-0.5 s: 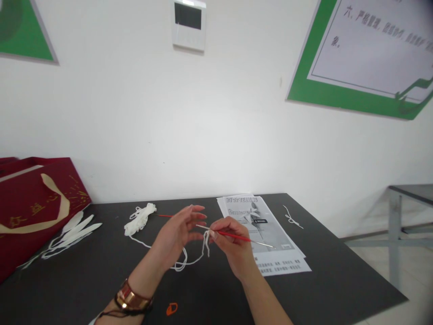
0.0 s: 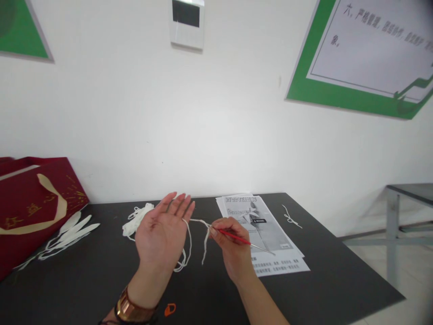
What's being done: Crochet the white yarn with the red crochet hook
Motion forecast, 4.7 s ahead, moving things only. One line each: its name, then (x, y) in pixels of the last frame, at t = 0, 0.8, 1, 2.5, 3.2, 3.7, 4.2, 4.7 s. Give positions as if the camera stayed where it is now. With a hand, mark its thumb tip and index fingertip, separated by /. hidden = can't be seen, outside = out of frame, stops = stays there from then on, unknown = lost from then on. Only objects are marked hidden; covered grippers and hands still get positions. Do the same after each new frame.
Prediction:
red crochet hook: (231, 237) (235, 238) (230, 233) (231, 238) (232, 238) (224, 250) (220, 259) (218, 240)
white yarn: (204, 226) (207, 225) (207, 224) (204, 229) (206, 227) (202, 230) (199, 234) (192, 230)
left hand: (166, 204)/(173, 196) (189, 210)/(172, 230) (189, 210)/(196, 208) (195, 229)/(200, 202) (183, 217)/(190, 218) (205, 227)/(201, 198) (200, 233)/(199, 197) (194, 229)/(193, 193)
right hand: (213, 231)/(217, 230) (215, 231)/(219, 233) (213, 229)/(216, 230) (214, 231)/(218, 232) (216, 228)/(218, 231) (209, 239)/(207, 239) (205, 245)/(202, 240) (210, 234)/(213, 235)

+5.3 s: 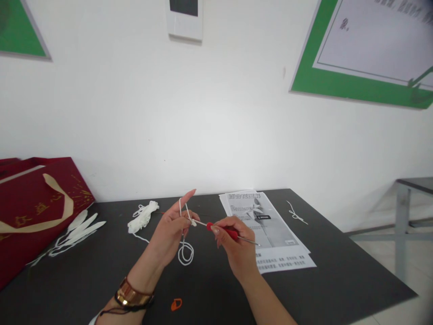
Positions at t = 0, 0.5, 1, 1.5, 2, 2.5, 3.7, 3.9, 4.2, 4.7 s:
white yarn: (192, 223) (189, 223) (187, 221) (201, 228) stops
left hand: (194, 221)/(195, 192) (190, 223)/(196, 197) (188, 220)/(196, 199) (206, 233)/(205, 199) (204, 228)/(207, 200) (202, 227)/(203, 200) (208, 229)/(209, 199) (207, 225)/(208, 200) (204, 223)/(204, 196) (201, 225)/(201, 197)
right hand: (213, 227)/(215, 229) (211, 228)/(213, 228) (213, 226)/(215, 227) (206, 230)/(209, 226) (205, 235)/(209, 231) (208, 227)/(207, 229) stops

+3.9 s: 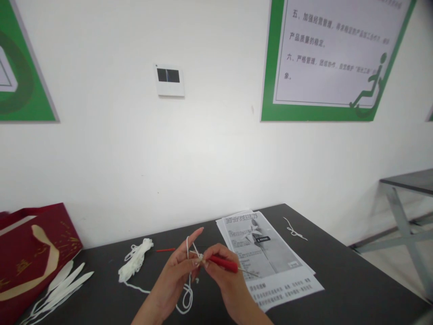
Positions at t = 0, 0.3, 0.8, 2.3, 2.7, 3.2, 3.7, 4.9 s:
red crochet hook: (219, 262) (219, 264) (216, 266) (214, 271) (212, 272) (214, 269) (210, 257) (206, 264)
white yarn: (200, 259) (198, 260) (197, 261) (195, 261) (195, 261) (196, 257) (189, 257) (187, 258)
left hand: (201, 257)/(201, 229) (197, 255)/(196, 226) (195, 259)/(195, 227) (194, 258)/(195, 226) (194, 260)/(195, 228) (192, 254)/(183, 222) (183, 260)/(182, 221) (183, 258)/(177, 219)
right hand: (203, 262)/(206, 261) (203, 265)/(205, 266) (202, 262)/(203, 265) (201, 268)/(198, 266) (200, 268)/(200, 266) (206, 267)/(206, 265) (212, 256)/(207, 252) (208, 266)/(203, 260)

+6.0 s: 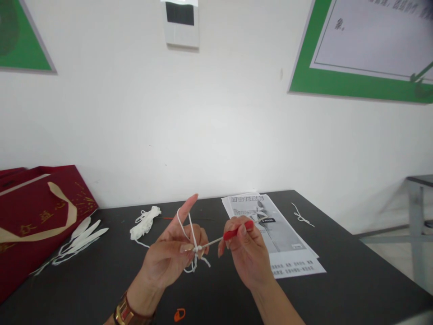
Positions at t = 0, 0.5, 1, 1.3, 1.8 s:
red crochet hook: (229, 236) (226, 234) (225, 236) (228, 236) (213, 239)
right hand: (240, 224)/(234, 232) (237, 221)/(232, 229) (236, 223)/(228, 231) (242, 224)/(235, 232) (224, 233)/(218, 234)

